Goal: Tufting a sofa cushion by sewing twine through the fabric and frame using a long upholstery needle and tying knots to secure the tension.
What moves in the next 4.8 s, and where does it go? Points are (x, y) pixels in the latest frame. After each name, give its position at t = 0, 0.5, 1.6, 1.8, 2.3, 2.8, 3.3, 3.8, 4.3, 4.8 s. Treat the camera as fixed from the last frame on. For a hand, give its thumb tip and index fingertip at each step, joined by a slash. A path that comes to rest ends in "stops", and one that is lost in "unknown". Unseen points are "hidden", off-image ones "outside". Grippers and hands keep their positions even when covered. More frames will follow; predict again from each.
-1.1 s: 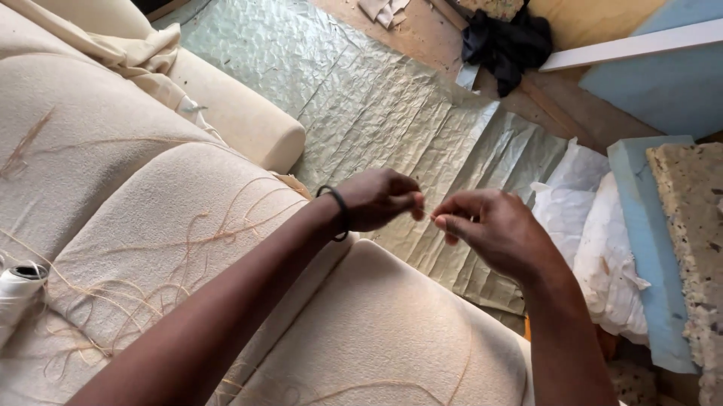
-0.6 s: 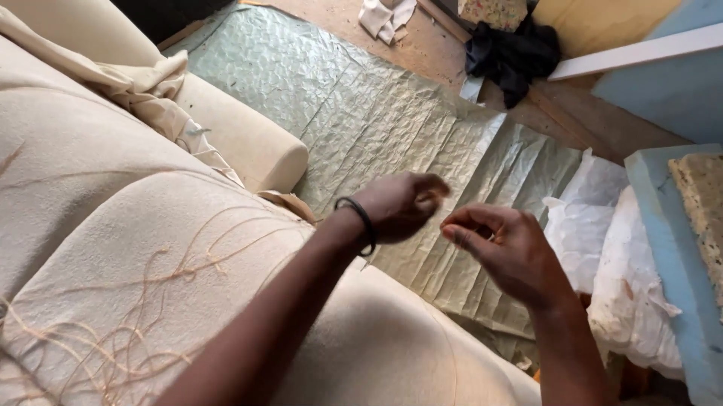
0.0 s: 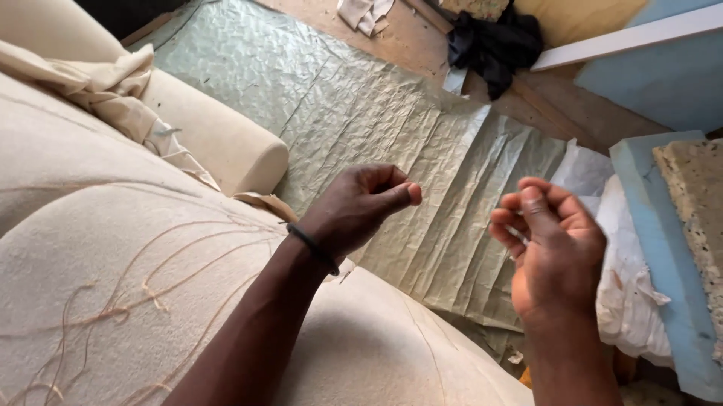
thin tan twine strand: (419, 203) (447, 201) (424, 210) (399, 208) (346, 293) (349, 292) (348, 291) (351, 288) (357, 279) (358, 272)
left hand: (423, 189)/(400, 205) (450, 205)/(450, 218) (431, 200)/(414, 225) (399, 203)/(396, 214) (331, 288)/(328, 284) (339, 286)/(336, 284) (342, 282)/(340, 281) (343, 285)/(344, 284) (354, 288)/(348, 285) (360, 262)/(354, 267)
right hand: (526, 193)/(523, 185) (466, 190)/(450, 183) (427, 215)/(428, 211) (406, 212)/(406, 213) (353, 287)/(353, 295) (353, 286)/(358, 296) (349, 285)/(354, 296) (351, 282)/(355, 296) (358, 266)/(360, 284) (364, 265)/(366, 275)

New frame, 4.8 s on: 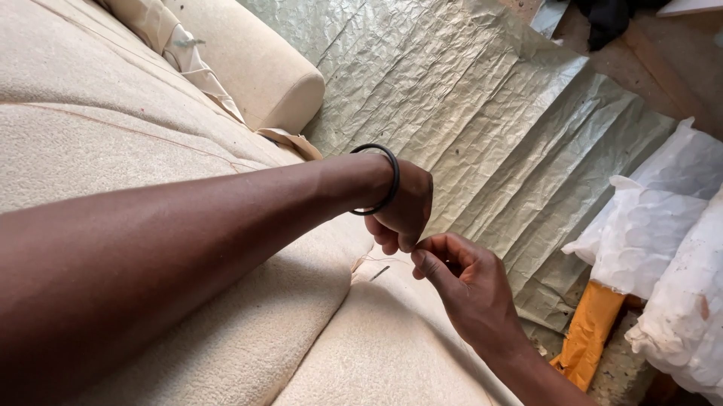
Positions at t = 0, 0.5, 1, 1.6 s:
thin tan twine strand: (402, 259) (396, 264) (390, 265) (384, 243)
left hand: (407, 246)/(398, 250) (392, 238)/(382, 256) (381, 257)/(372, 254) (368, 235)/(364, 234)
right hand: (413, 253)/(413, 265) (397, 274)/(402, 292) (388, 264)/(394, 287) (391, 255)/(392, 257)

